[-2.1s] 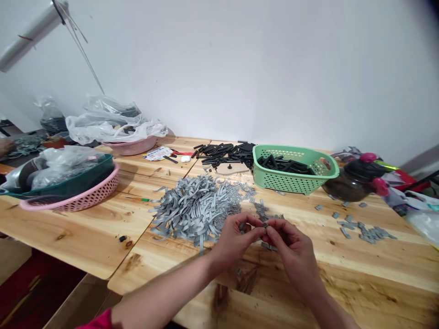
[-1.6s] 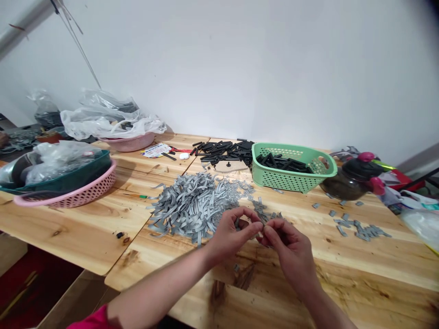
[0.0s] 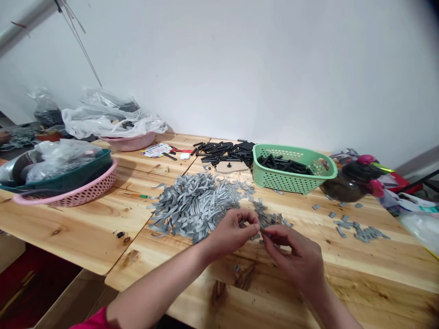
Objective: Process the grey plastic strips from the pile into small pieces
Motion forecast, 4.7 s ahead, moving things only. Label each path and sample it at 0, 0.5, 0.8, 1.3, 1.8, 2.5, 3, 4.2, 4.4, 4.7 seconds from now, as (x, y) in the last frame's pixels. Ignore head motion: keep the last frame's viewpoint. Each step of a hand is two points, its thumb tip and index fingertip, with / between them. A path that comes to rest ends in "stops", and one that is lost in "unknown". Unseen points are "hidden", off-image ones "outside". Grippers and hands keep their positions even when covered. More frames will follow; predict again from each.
small grey plastic strip: hidden hidden (249, 235) (266, 227) (261, 226) stops
left hand: (266, 228)/(261, 232) (247, 200)/(252, 210) (254, 208)/(264, 221) (271, 230)/(266, 232) (263, 221)/(257, 225) (267, 226)/(264, 229) (265, 227)/(261, 227) (265, 227)/(257, 227) (265, 222)/(258, 229) (261, 224)/(259, 224)
right hand: (266, 240)/(263, 235) (295, 214)/(297, 213) (252, 237)/(246, 230) (270, 227)/(267, 219) (265, 234)/(262, 231) (265, 227)/(267, 222) (264, 228)/(262, 223) (263, 228)/(260, 227) (263, 230)/(259, 226) (266, 229)/(264, 225)

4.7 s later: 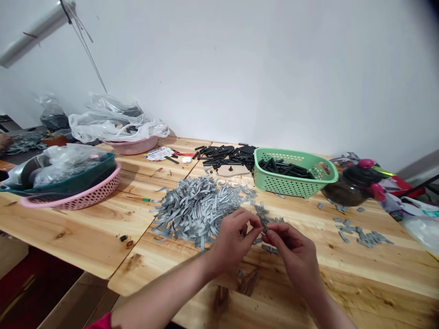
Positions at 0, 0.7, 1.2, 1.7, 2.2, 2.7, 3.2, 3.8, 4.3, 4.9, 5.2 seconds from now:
small grey plastic strip: hidden hidden hidden (247, 238) (276, 225) (264, 230) (263, 227) (265, 229) (264, 229) (266, 231) (269, 232)
left hand: (263, 228)/(261, 228) (263, 230)/(261, 233) (245, 204)/(242, 213) (251, 208)/(263, 222) (269, 229)/(264, 232) (267, 229)/(261, 231) (265, 225)/(259, 227) (267, 229)/(264, 230) (266, 227)/(255, 219) (268, 231)/(262, 229) (268, 234)/(268, 234)
right hand: (268, 233)/(266, 229) (265, 236)/(265, 233) (298, 218)/(301, 216) (252, 242)/(248, 239) (280, 227)/(276, 226) (269, 234)/(267, 231) (266, 235)/(265, 232) (266, 233)/(263, 229) (266, 234)/(266, 231) (268, 235)/(267, 230) (271, 236)/(272, 235)

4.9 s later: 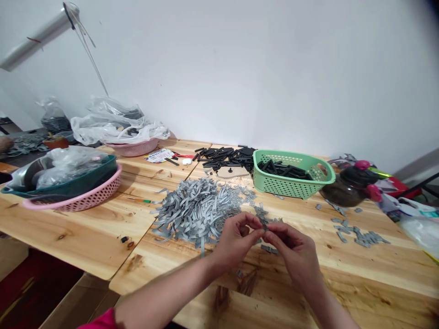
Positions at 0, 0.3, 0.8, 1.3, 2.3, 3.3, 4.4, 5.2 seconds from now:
small grey plastic strip: (265, 231) (267, 232) (264, 239) (266, 245) hidden hidden hidden hidden
left hand: (266, 231)/(261, 229) (266, 234)/(267, 234) (265, 243)/(262, 243) (267, 252)/(263, 249) (247, 222)/(246, 210) (269, 234)/(269, 237) (263, 228)/(253, 219) (266, 232)/(256, 222)
right hand: (267, 235)/(266, 230) (270, 236)/(270, 235) (264, 243)/(266, 241) (265, 249)/(270, 248) (302, 216)/(307, 213) (268, 233)/(264, 221) (263, 232)/(261, 229) (266, 233)/(266, 232)

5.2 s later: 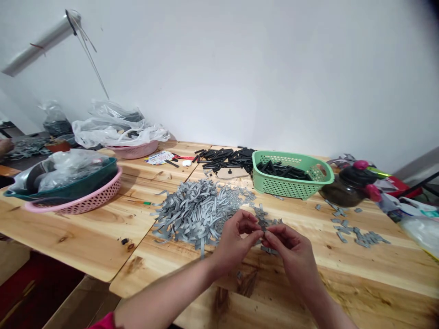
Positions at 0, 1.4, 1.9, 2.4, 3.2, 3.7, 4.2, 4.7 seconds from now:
left hand: (265, 232)/(256, 222) (256, 223)/(258, 224) (273, 239)/(269, 238) (265, 227)/(265, 234) (264, 229)/(260, 233) (265, 232)/(262, 237) (266, 232)/(263, 240) (268, 232)/(264, 242)
right hand: (265, 233)/(266, 232) (288, 222)/(282, 214) (266, 225)/(266, 222) (266, 234)/(265, 233) (265, 236)/(263, 232) (264, 236)/(263, 234) (265, 237)/(264, 236) (265, 238)/(267, 242)

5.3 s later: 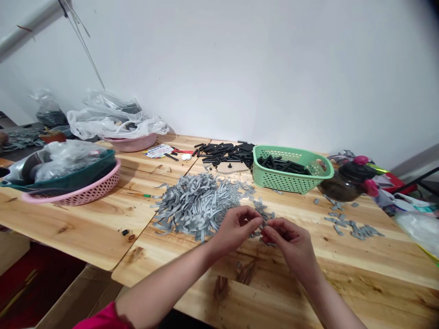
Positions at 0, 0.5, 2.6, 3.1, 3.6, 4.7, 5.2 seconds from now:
small grey plastic strip: (264, 224) hidden hidden hidden hidden (349, 242) (349, 242)
left hand: (265, 220)/(261, 222) (255, 219)/(257, 222) unknown
right hand: (265, 229)/(264, 229) (311, 209)/(316, 218) (310, 173)/(304, 174) (306, 172)/(304, 171) unknown

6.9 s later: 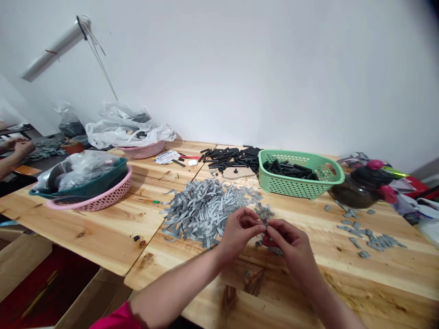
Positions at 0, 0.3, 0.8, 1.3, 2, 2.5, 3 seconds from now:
handful of grey plastic pieces: hidden hidden hidden hidden (264, 231) (260, 224) (252, 228)
left hand: (268, 228)/(256, 220) (267, 229)/(262, 221) (270, 228)/(266, 230) (266, 223)/(263, 227) (260, 240)/(267, 224) (251, 208)/(261, 212) (253, 211)/(259, 220)
right hand: (268, 229)/(265, 225) (268, 228)/(266, 227) (268, 229)/(268, 234) (270, 226)/(269, 229) (268, 236)/(260, 227) (263, 225)/(259, 220) (266, 228)/(261, 221)

